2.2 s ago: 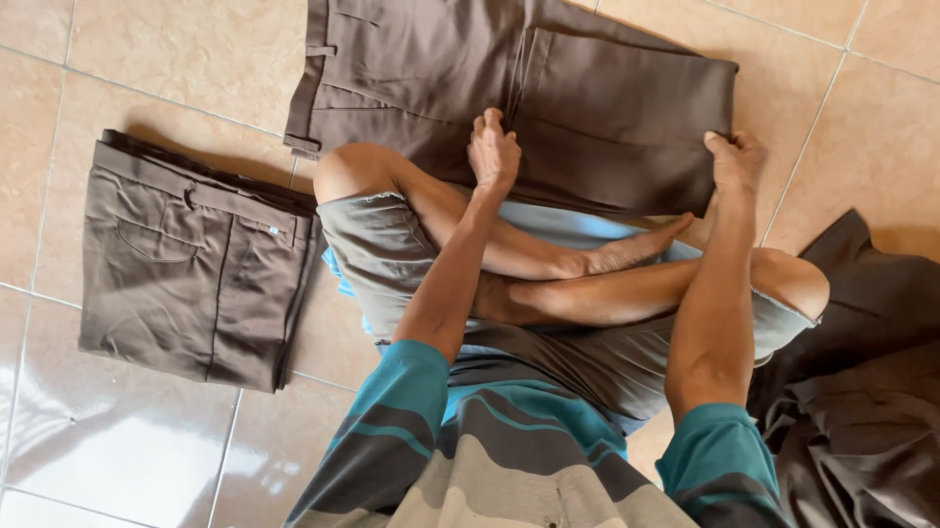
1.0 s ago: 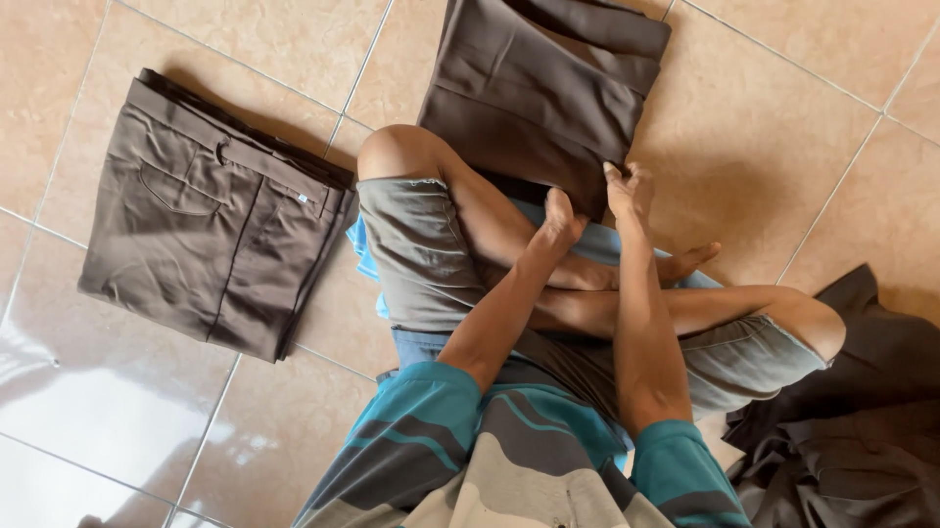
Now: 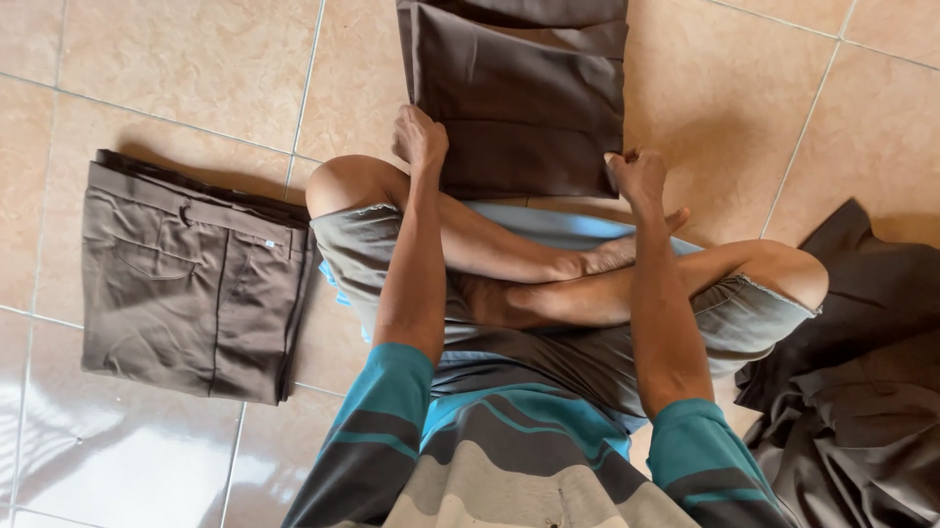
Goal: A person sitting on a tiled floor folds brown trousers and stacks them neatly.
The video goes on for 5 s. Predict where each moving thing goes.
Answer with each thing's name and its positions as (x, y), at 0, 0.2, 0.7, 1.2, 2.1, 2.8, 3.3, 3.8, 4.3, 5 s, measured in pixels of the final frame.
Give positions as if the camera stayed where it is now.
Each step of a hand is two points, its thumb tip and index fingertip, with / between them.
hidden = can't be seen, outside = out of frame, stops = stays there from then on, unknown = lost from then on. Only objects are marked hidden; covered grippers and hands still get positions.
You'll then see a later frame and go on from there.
brown trousers: (517, 97) (527, 98) (531, 104) (536, 89) (528, 83) (558, 98) (548, 90) (538, 93) (527, 96) (575, 84)
left hand: (428, 127)/(418, 121) (424, 92)/(422, 86) (485, 123)/(463, 79) (578, 202)/(549, 157) (575, 195)/(543, 154) (456, 111)/(433, 94) (460, 106)/(445, 92) unknown
right hand: (613, 160)/(620, 162) (593, 183)/(604, 183) (588, 181)/(590, 192) (646, 126)/(647, 109) (675, 57)/(660, 108) (627, 171)/(647, 150) (586, 182)/(599, 153) (669, 39)/outside (570, 182)/(576, 192) (639, 150)/(660, 159)

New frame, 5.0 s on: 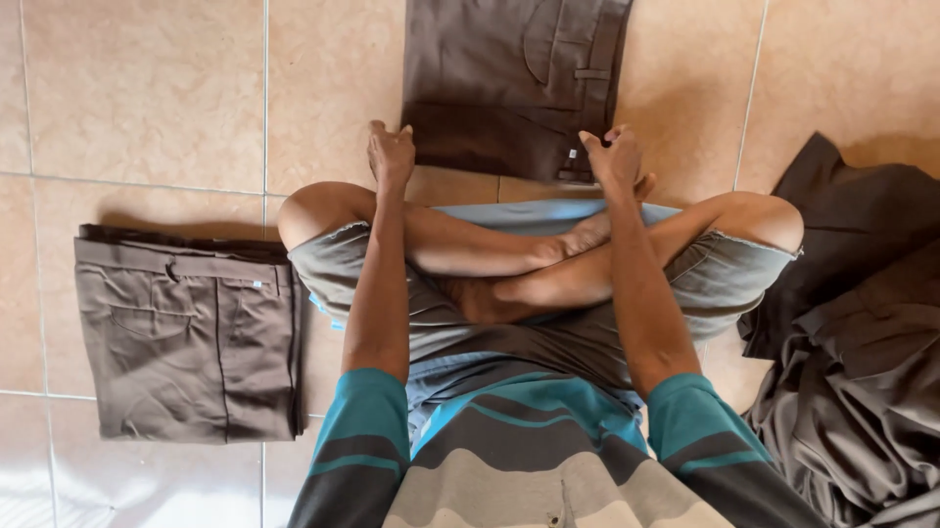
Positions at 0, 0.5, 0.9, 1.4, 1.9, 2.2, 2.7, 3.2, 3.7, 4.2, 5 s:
brown trousers: (511, 82) (528, 98) (524, 93) (523, 80) (524, 78) (522, 74) (490, 83) (492, 86) stops
left hand: (408, 128)/(387, 127) (472, 202)/(456, 185) (464, 188)/(447, 188) (401, 38)/(396, 21) (378, 33)/(376, 33) (451, 141)/(436, 132) (399, 115)/(387, 120) (444, 150)/(429, 106) (441, 146)/(428, 107) (422, 123)/(390, 115) (416, 115)/(391, 116)
right hand: (586, 134)/(610, 140) (620, 131)/(650, 109) (546, 167)/(562, 126) (501, 184)/(526, 139) (500, 184)/(528, 139) (503, 183)/(528, 135) (581, 138)/(606, 127) (570, 143)/(574, 110) (576, 129)/(591, 107) (587, 112)/(602, 111) (581, 107)/(604, 113)

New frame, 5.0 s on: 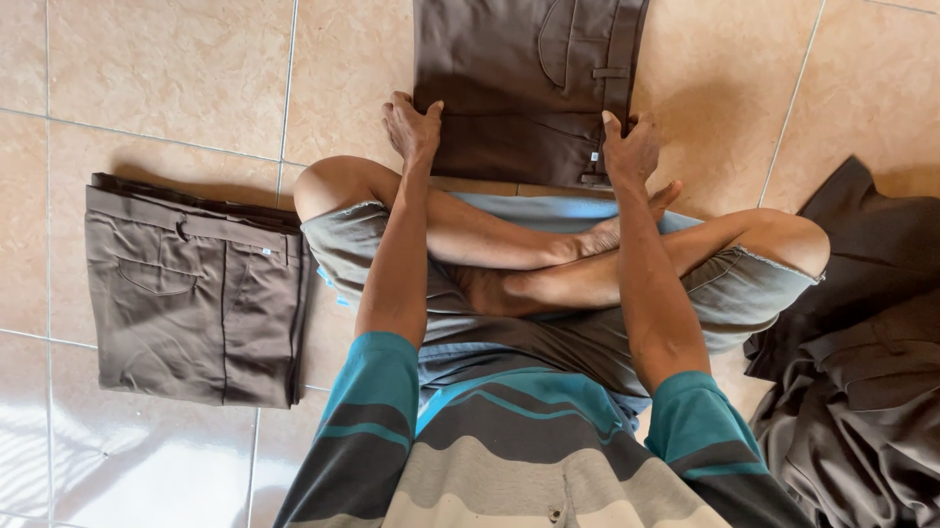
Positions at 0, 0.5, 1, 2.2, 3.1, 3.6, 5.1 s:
brown trousers: (526, 85) (526, 92) (531, 83) (176, 317) (195, 395) (178, 362) (178, 362)
left hand: (438, 105)/(412, 103) (445, 99)/(413, 97) (441, 95)/(424, 81) outside (171, 502)/(172, 525) (135, 428)/(81, 491) outside
right hand: (609, 112)/(631, 120) (610, 105)/(634, 117) (609, 98)/(628, 94) (105, 304)/(84, 289) (219, 360)/(188, 346) (192, 318)/(155, 289) outside

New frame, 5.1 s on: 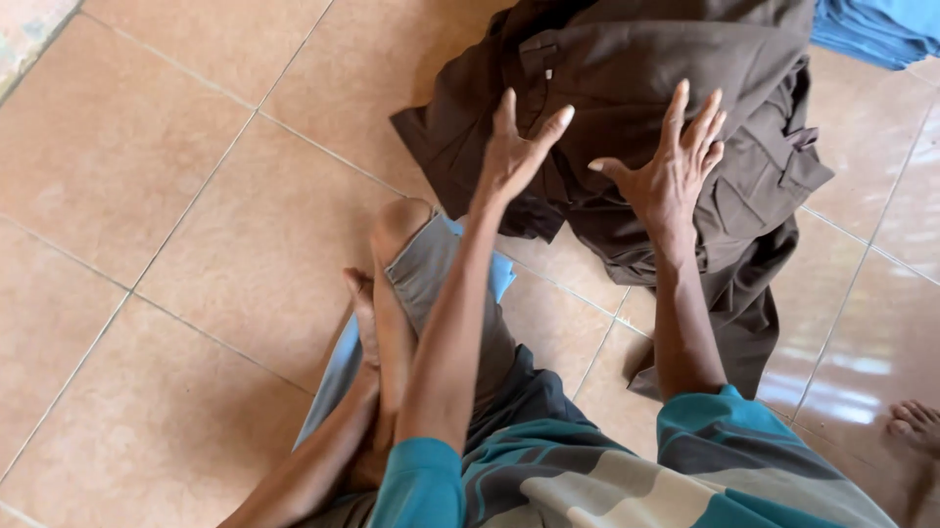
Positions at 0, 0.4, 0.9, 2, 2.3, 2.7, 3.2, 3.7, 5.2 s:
brown trousers: (654, 88) (663, 88) (599, 78) (196, 339) (217, 359) (204, 396) (232, 385) (245, 412) (244, 412)
left hand: (562, 116)/(506, 95) (601, 114)/(556, 129) (526, 135)/(504, 118) (189, 502)/(180, 508) (225, 508)/(226, 506) (188, 510)/(222, 505) (242, 465)/(228, 507) (242, 471)/(209, 484) (189, 428)/(150, 426)
right hand: (592, 163)/(683, 89) (628, 155)/(641, 141) (529, 183)/(521, 166) (241, 338)/(218, 324) (283, 283)/(265, 236) (284, 437)/(283, 430) (292, 275)/(291, 244) (335, 452)/(345, 447) (276, 391)/(268, 401)

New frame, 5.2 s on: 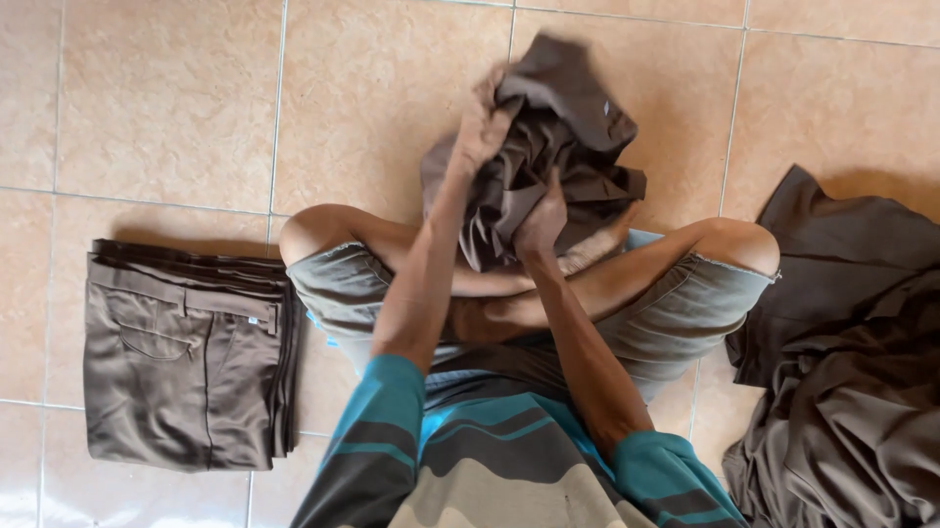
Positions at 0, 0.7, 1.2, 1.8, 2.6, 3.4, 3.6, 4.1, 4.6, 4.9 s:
brown trousers: (540, 158) (477, 141) (473, 136) (462, 138) (464, 141) (459, 145) (453, 140) (454, 145) (451, 142) (446, 136)
left hand: (514, 107)/(523, 72) (480, 154)/(455, 112) (472, 156)/(451, 111) (530, 195)/(524, 143) (302, 93)/(335, 113) (527, 155)/(519, 121) (514, 148)/(513, 121) (516, 162)/(526, 138) (538, 204)/(529, 153) (484, 139)/(473, 114)
right hand: (552, 177)/(533, 169) (516, 192)/(513, 183) (555, 156)/(558, 141) (538, 181)/(526, 172) (541, 231)/(547, 223) (551, 154)/(554, 149) (539, 209)/(540, 138) (553, 189)/(545, 183) (545, 177)/(542, 165) (532, 197)/(526, 176)

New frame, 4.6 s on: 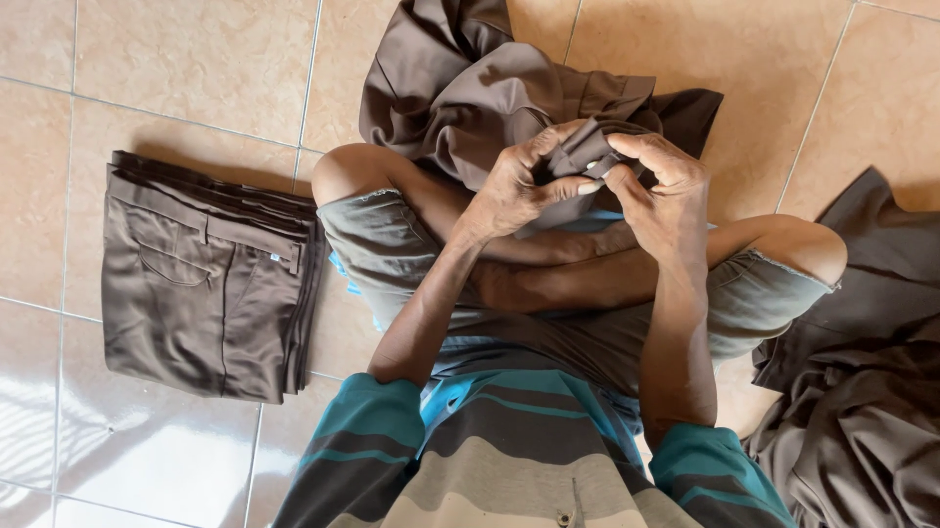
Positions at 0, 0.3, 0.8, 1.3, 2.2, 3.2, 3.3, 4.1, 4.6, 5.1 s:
brown trousers: (507, 109) (501, 100) (510, 109) (610, 57) (607, 69) (586, 77) (584, 77) (587, 85) (594, 68) (568, 41)
left hand: (594, 191)/(593, 133) (541, 109)/(533, 78) (658, 114)/(650, 85) (408, 67)/(396, 73) (374, 58)/(369, 63) (359, 60)/(359, 65) (359, 60)/(358, 65) (348, 57)/(348, 58) (540, 129)/(555, 62) (435, 5)/outside
right hand: (605, 161)/(605, 148) (586, 181)/(585, 157) (409, 160)/(421, 129) (636, 134)/(645, 118) (666, 89)/(676, 85) (564, 154)/(575, 138) (577, 140)/(586, 131) (607, 147)/(602, 132) (574, 89)/(574, 76) (619, 99)/(633, 79)

